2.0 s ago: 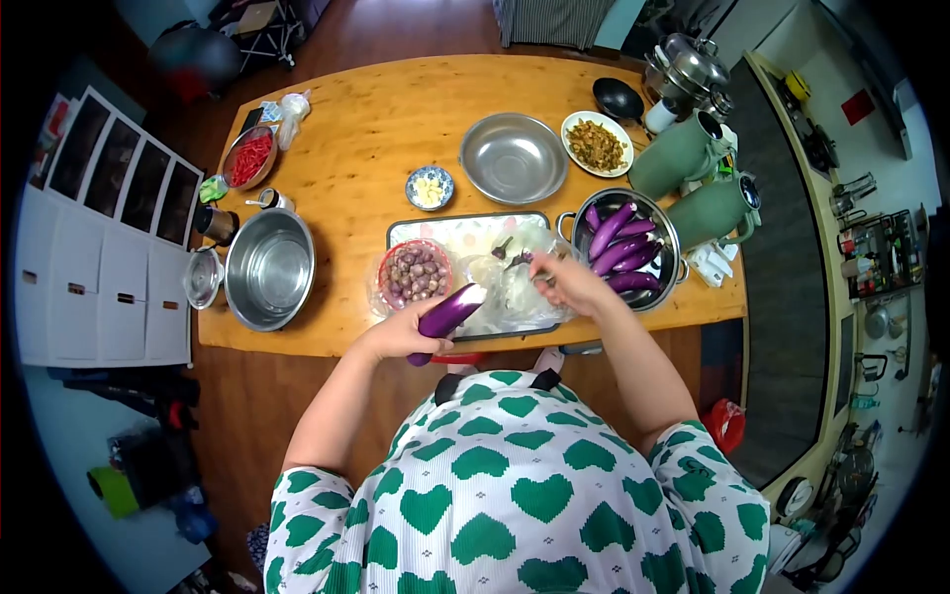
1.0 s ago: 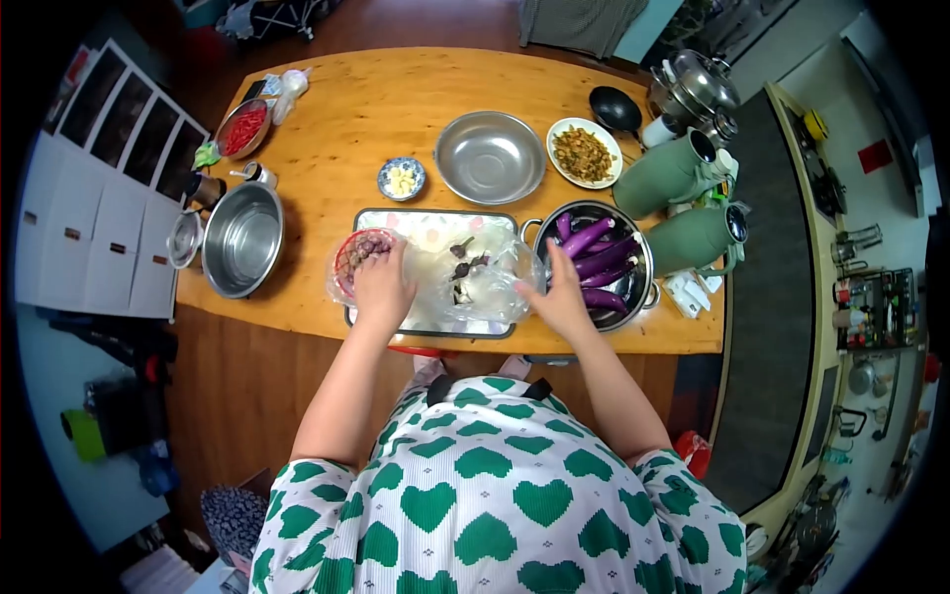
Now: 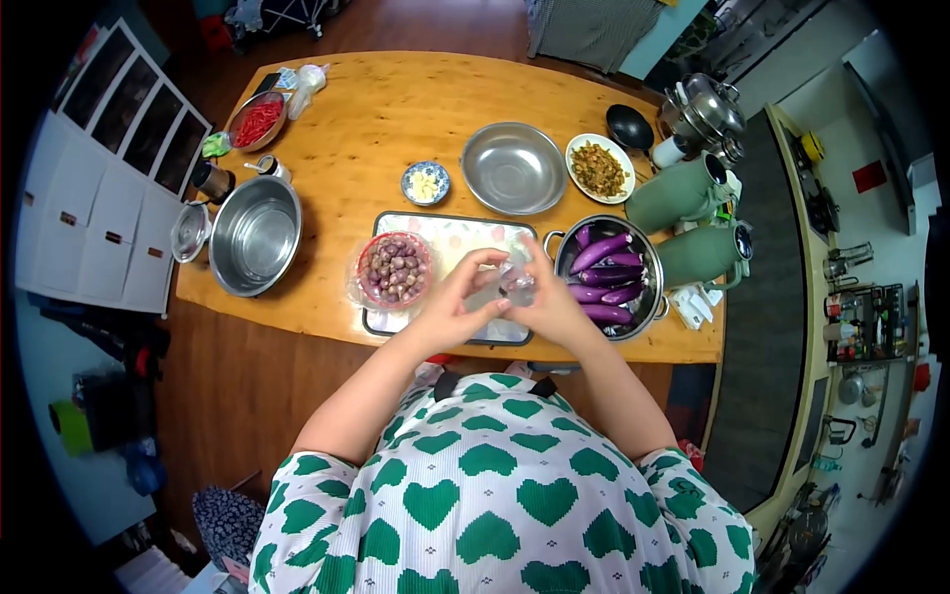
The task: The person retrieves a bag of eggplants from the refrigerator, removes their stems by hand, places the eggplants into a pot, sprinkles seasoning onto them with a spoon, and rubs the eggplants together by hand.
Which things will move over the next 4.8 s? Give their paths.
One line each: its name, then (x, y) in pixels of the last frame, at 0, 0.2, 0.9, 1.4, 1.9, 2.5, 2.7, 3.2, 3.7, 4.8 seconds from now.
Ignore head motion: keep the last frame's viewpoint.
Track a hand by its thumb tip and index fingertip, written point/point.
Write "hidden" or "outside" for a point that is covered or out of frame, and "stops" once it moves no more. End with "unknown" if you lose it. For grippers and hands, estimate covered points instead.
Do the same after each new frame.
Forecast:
clear plastic bag: (502, 285) (498, 287) (517, 282) (549, 227) (516, 263) (540, 279) (598, 270) (696, 301) (681, 305) (681, 305)
left hand: (506, 304)/(505, 258) (503, 319)/(472, 229) (501, 293)/(509, 278) (552, 209)/(542, 194) (495, 240)/(491, 231) (536, 304)/(531, 287) (580, 313)/(583, 274) (583, 289)/(586, 281) (589, 297)/(592, 289) (229, 278)/(226, 270)
right hand: (496, 304)/(512, 251) (504, 278)/(506, 271) (583, 238)/(576, 235) (495, 279)/(493, 271) (496, 332)/(495, 327) (532, 310)/(538, 287) (594, 285)/(602, 276) (699, 313)/(705, 308) (679, 325)/(685, 310) (274, 195)/(277, 188)

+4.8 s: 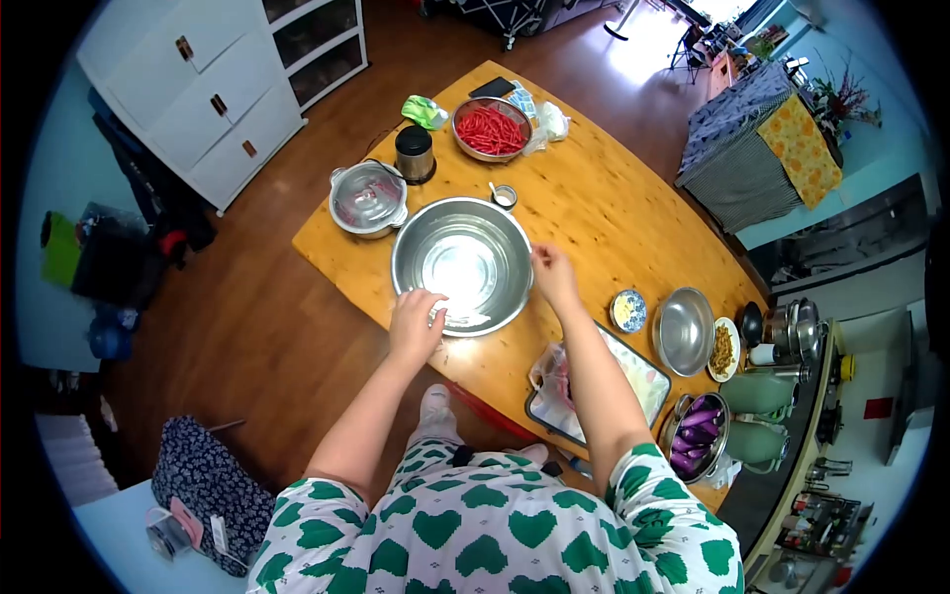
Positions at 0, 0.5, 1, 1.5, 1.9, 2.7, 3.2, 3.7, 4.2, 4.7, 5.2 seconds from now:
small glass seasoning jar: (503, 198) (502, 198) (578, 273) (639, 448) (697, 473) (701, 454) (701, 452) (701, 461) stops
small white spoon: (494, 190) (494, 186) (591, 252) (671, 461) (724, 493) (740, 473) (751, 442) (741, 464) (753, 446) (732, 478) (725, 463)
left hand: (442, 311)/(442, 300) (452, 285)/(454, 275) (554, 311)/(548, 249) (634, 469)/(655, 439) (688, 489)/(712, 465) (696, 467)/(711, 444) (696, 466)/(711, 442) (695, 473)/(711, 450) (692, 476)/(710, 450) (692, 477)/(711, 453) (698, 472)/(714, 447)
right hand: (531, 255)/(531, 246) (505, 200)/(493, 186) (578, 287)/(596, 255) (670, 458)/(666, 455) (718, 499)/(719, 494) (748, 485)/(743, 479) (758, 452)/(752, 446) (749, 473)/(744, 467) (754, 451)/(751, 447) (730, 483)/(728, 480) (737, 466)/(729, 463)

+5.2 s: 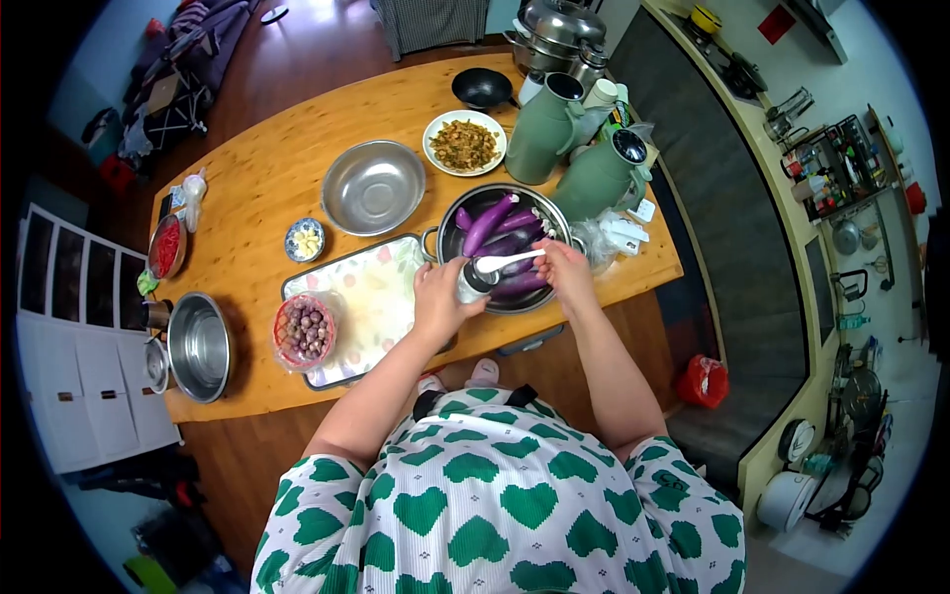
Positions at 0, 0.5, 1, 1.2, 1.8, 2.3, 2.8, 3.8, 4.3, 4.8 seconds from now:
small glass seasoning jar: (477, 279) (450, 280) (458, 283) (458, 285) (422, 313) (444, 210) (442, 176) (449, 178) stops
small white spoon: (508, 260) (522, 198) (536, 224) (481, 268) (427, 299) (459, 192) (445, 161) stops
long purple eggplant: (525, 258) (525, 258) (525, 258) (525, 258) (525, 258) (525, 258) (525, 258) (521, 260) (509, 248) (505, 238)
left hand: (485, 301)/(465, 260) (462, 300)/(437, 263) (468, 304)/(445, 265) (468, 306)/(449, 268) (432, 334)/(409, 295) (412, 308)/(381, 272) (435, 308)/(415, 290) (525, 278)/(509, 256) (502, 252)/(495, 232) (489, 187)/(491, 204)
right hand: (546, 241)/(532, 248) (555, 192)/(542, 192) (557, 228)/(552, 227) (520, 265)/(511, 263) (414, 338)/(433, 258) (439, 222)/(477, 151) (438, 182)/(445, 124) (540, 250)/(534, 242) (523, 255)/(518, 228) (509, 254)/(511, 233)

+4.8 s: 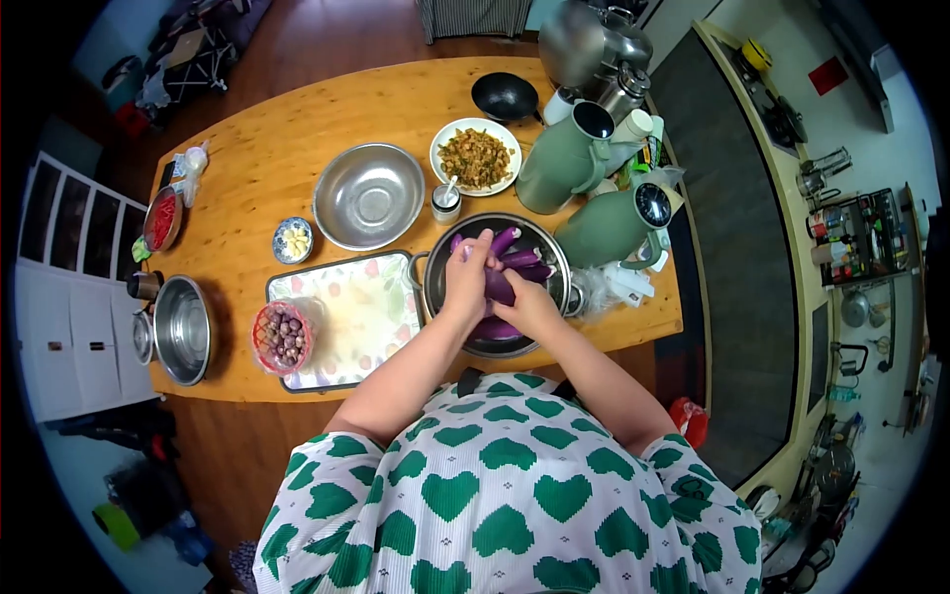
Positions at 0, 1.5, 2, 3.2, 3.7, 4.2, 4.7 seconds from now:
long purple eggplant: (496, 284) (535, 294) (514, 284) (516, 272) (531, 284) (515, 286) (518, 292)
left hand: (485, 232)/(485, 252) (534, 242)/(531, 265) (520, 242)/(504, 243) (470, 215)/(494, 242) (522, 294)/(529, 281) (513, 294)/(510, 285) (523, 321)/(518, 320)
right hand: (497, 303)/(503, 281) (539, 338)/(543, 337) (518, 315)/(522, 296) (549, 289)/(555, 268) (540, 318)/(559, 311) (526, 287)/(527, 280) (524, 296)/(522, 290)

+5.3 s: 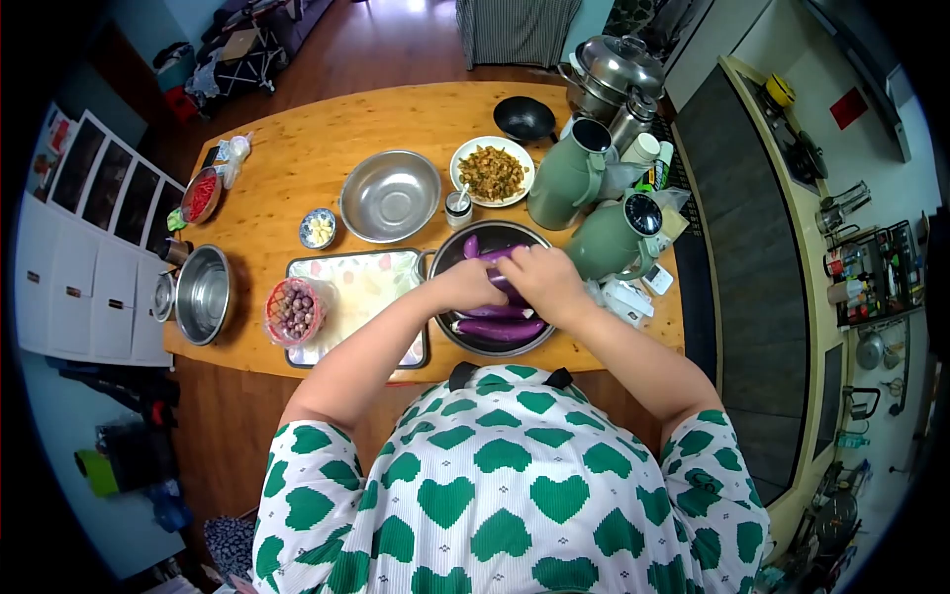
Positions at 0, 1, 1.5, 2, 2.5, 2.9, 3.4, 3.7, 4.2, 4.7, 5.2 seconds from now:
long dark purple eggplant: hidden (494, 305) (493, 305) (500, 302) (497, 295) (487, 267) (499, 295) (507, 298) (502, 299) (499, 293) (498, 293)
left hand: (503, 302)/(500, 287) (493, 320)/(491, 304) (503, 329)/(491, 332) (492, 302)/(497, 289) (484, 294)/(481, 282) (485, 255)/(501, 256) (512, 316)/(514, 312) (485, 300)/(486, 285) (486, 299)/(484, 288) (505, 319)/(492, 317) (479, 298)/(480, 285)
right hand: (517, 280)/(513, 268) (504, 313)/(495, 295) (501, 299)/(503, 291) (502, 322)/(506, 319) (511, 315)/(500, 301) (501, 272)/(488, 277) (520, 289)/(514, 277) (518, 318)/(525, 308) (508, 319)/(512, 307) (516, 289)/(508, 273) (508, 302)/(502, 282)

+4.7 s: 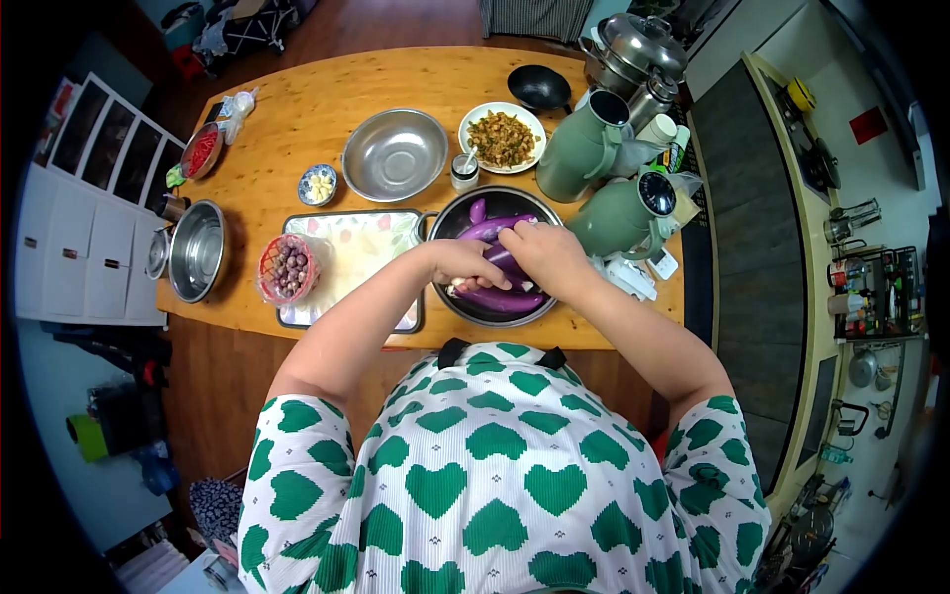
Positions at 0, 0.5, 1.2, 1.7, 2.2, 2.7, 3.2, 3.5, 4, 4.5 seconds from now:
long dark purple eggplant: (502, 260) (500, 259) (510, 255) (507, 247) (505, 273) (498, 257) (501, 263) (499, 258) (507, 269) (502, 233)
left hand: (506, 288)/(492, 285) (480, 264)/(482, 250) (496, 264)/(502, 254) (488, 247)/(501, 231) (505, 296)/(498, 286) (493, 269)/(482, 265) (502, 263)/(508, 254) (488, 287)/(494, 272) (501, 268)/(503, 257) (419, 186)/(499, 182)
right hand: (519, 257)/(513, 240) (509, 271)/(505, 249) (493, 283)/(504, 285) (507, 264)/(514, 262) (511, 267)/(501, 257) (510, 268)/(507, 244) (498, 280)/(504, 282) (526, 265)/(526, 247) (500, 295)/(511, 280) (521, 238)/(518, 233)

